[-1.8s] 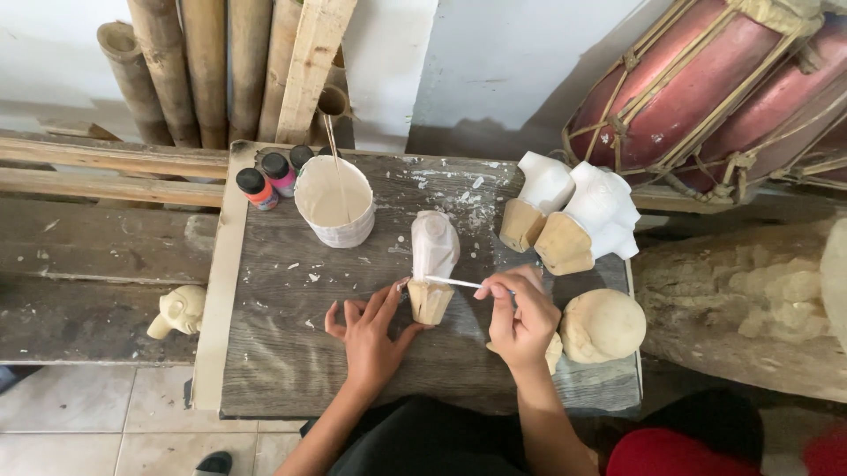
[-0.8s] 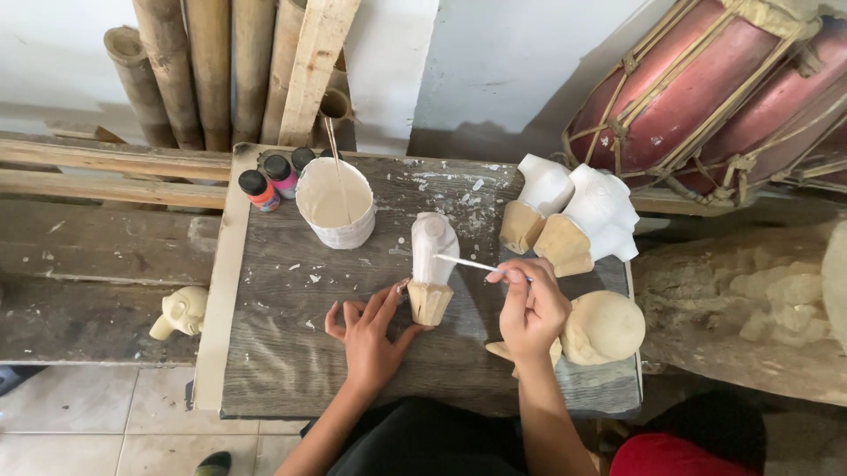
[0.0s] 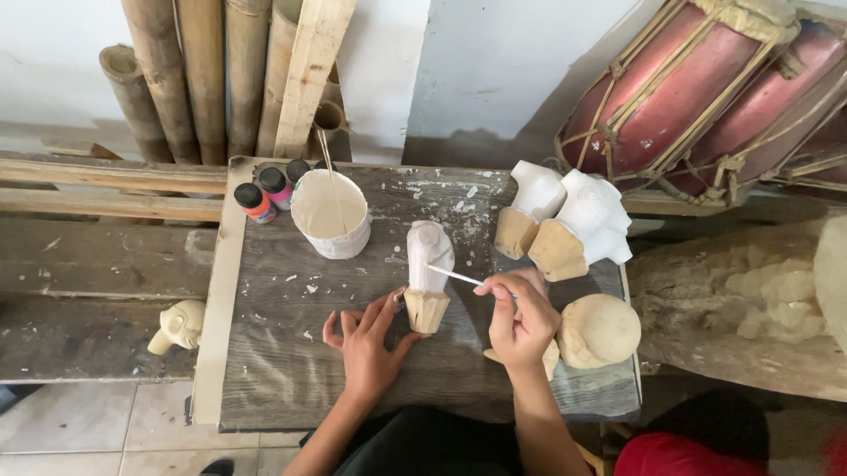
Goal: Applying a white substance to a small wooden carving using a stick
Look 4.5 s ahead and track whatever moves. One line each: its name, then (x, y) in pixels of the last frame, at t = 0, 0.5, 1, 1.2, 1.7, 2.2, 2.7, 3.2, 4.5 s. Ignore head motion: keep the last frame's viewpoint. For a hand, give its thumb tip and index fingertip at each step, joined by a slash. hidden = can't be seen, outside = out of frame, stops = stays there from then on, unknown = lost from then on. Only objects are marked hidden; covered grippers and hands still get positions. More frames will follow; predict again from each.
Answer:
thin white paintbrush with blue handle end: (467, 279) (478, 262) (483, 275) (488, 259) (481, 269) (476, 299) (479, 262) (473, 285) (465, 297)
right hand: (504, 284)/(487, 283) (523, 272)/(507, 268) (527, 276)/(510, 277) (530, 267)/(514, 264) (524, 277)/(508, 275) (512, 302)/(495, 302) (516, 269)/(500, 266) (513, 291)/(495, 290) (498, 294)/(483, 299)

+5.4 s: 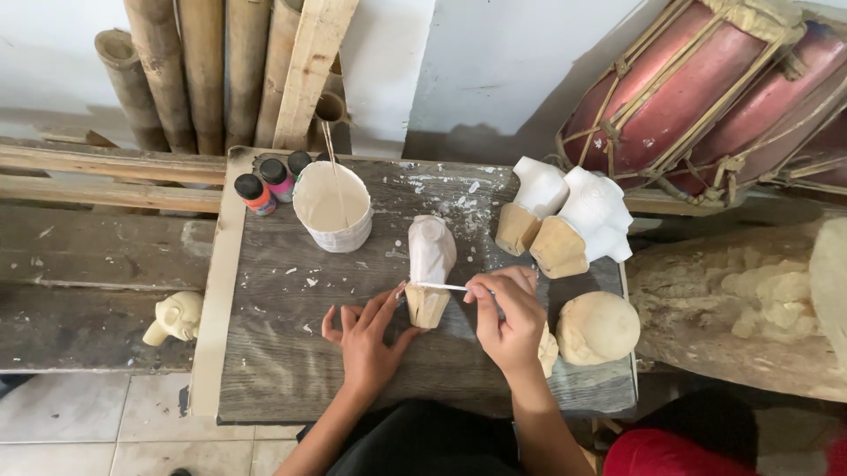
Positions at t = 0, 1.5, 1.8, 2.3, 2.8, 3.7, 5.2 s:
thin white paintbrush with blue handle end: (455, 288) (488, 249) (483, 243) (482, 239) (359, 198) (352, 186) (490, 224)
left hand: (421, 325)/(402, 287) (418, 324)/(402, 288) (417, 324)/(399, 290) (419, 325)/(418, 309) (409, 326)/(411, 322) (403, 330)/(409, 330) (406, 326)/(411, 329)
right hand: (480, 284)/(469, 290) (534, 258)/(517, 256) (522, 244)/(503, 248) (521, 237)/(504, 243) (376, 181)/(369, 191) (366, 165)/(361, 175) (545, 212)/(524, 221)

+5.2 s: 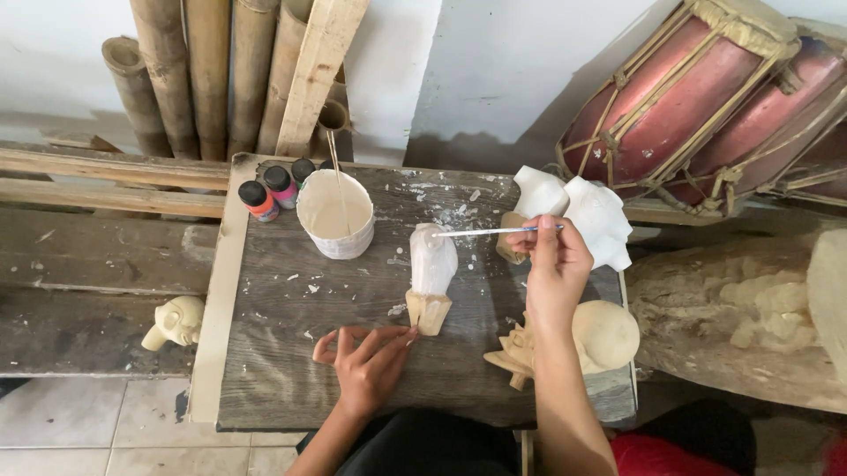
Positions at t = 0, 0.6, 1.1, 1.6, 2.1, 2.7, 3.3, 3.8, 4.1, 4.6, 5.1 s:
thin white paintbrush with blue handle end: (492, 231) (496, 243) (492, 246) (499, 242) (487, 238) (486, 244) (498, 237) (500, 252) (495, 252) (485, 239) (499, 243)
right hand: (548, 219)/(526, 228) (549, 237)/(527, 244) (541, 241)/(520, 245) (554, 241)/(531, 245) (540, 239)/(518, 241) (537, 241)/(515, 245) (552, 240)/(528, 241) (553, 248)/(530, 252) (545, 249)/(523, 253) (535, 241)/(513, 243) (551, 245)/(528, 248)

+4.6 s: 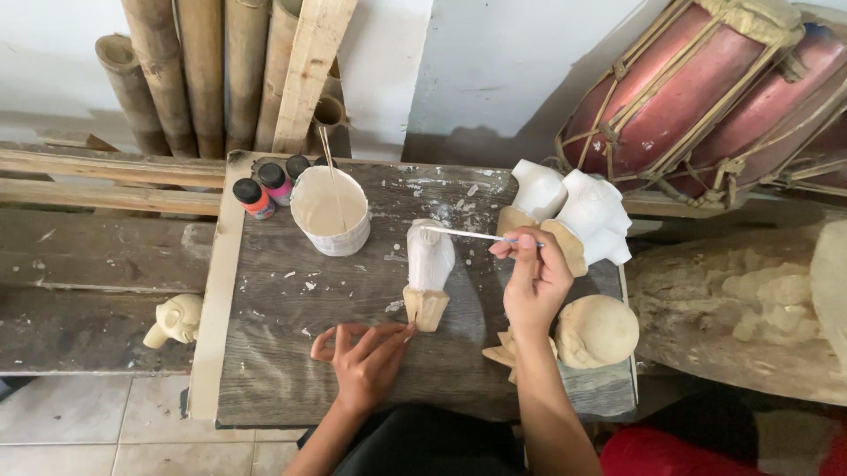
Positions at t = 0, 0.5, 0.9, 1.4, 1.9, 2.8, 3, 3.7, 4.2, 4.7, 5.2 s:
thin white paintbrush with blue handle end: (480, 235) (494, 239) (495, 246) (490, 242) (478, 248) (480, 262) (482, 265) (482, 261) (489, 249) (486, 246) (485, 254)
right hand: (531, 237)/(509, 239) (547, 241)/(524, 244) (544, 250)/(522, 251) (541, 249)/(521, 247) (529, 253)/(508, 255) (527, 270)/(509, 270) (528, 276)/(512, 275) (532, 273)/(516, 271) (536, 264)/(519, 259) (534, 262)/(517, 257) (532, 271)/(515, 265)

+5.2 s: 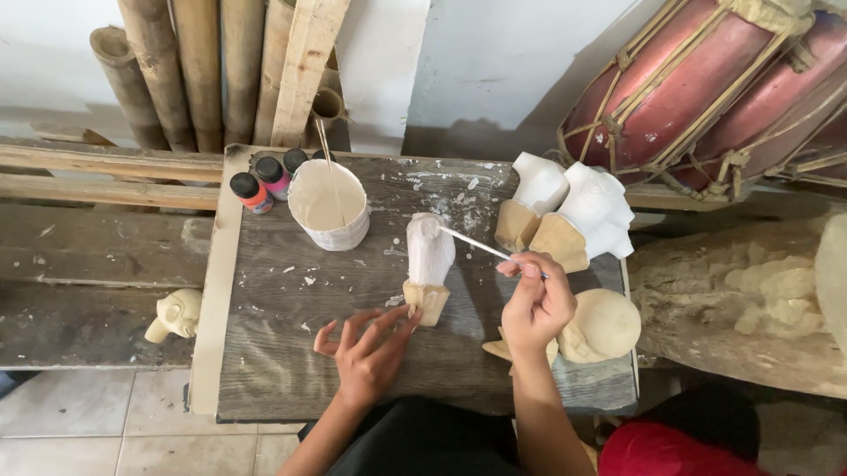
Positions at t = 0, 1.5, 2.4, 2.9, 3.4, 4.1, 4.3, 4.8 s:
thin white paintbrush with blue handle end: (487, 249) (495, 264) (491, 273) (490, 283) (502, 280) stops
white-painted wooden torso carving: (429, 268) (434, 269) (435, 269) (431, 269) (420, 270) (407, 271) (402, 271) (399, 270)
left hand: (398, 320)/(417, 313) (429, 321)/(425, 320) (426, 321)/(426, 321) (425, 323)/(420, 314) (414, 322)/(406, 304) (401, 330)/(388, 298) (397, 329)/(383, 297) (396, 327)/(380, 294)
right hand: (534, 266)/(517, 260) (546, 281)/(530, 276) (536, 284)/(520, 279) (533, 288)/(517, 286) (549, 291)/(534, 287) (558, 286)/(536, 287) stops

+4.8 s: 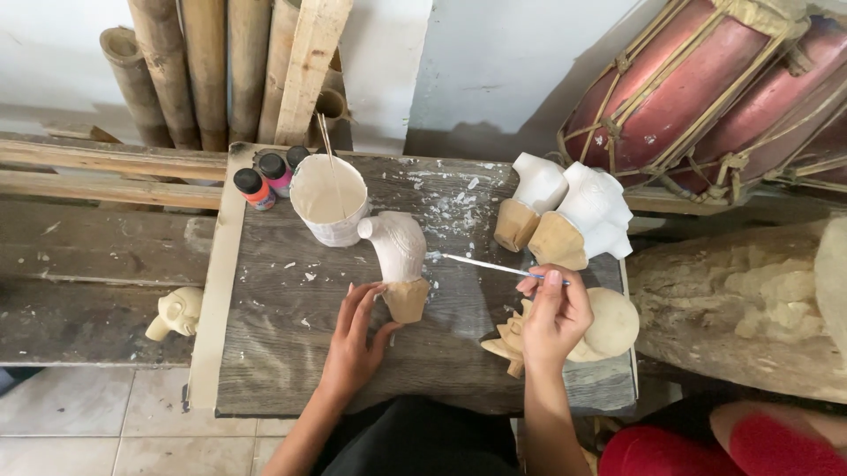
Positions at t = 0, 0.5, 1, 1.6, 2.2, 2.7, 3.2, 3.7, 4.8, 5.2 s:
thin white paintbrush with blue handle end: (502, 268) (505, 267) (504, 267) (506, 267) (517, 268) (514, 268) (514, 268) (506, 257) (482, 239) (482, 245)
white-painted wooden torso carving: (400, 264) (410, 266) (406, 266) (413, 265) (425, 262) (420, 261) stops
left hand: (396, 321)/(381, 287) (404, 322)/(396, 291) (402, 323)/(394, 289) (404, 324)/(388, 295) (418, 319)/(396, 281) (408, 314)/(385, 275) (409, 321)/(384, 285) (402, 320)/(387, 285) (401, 317)/(400, 300) (402, 316)/(401, 301)
right hand: (556, 273)/(535, 276) (560, 274)/(540, 277) (562, 274)/(540, 277) (564, 274)/(543, 279) (578, 277)/(560, 277) (571, 274)/(552, 276) (573, 273)/(554, 275) (554, 262)/(535, 264) (512, 244)/(500, 242) (513, 252)/(500, 250)

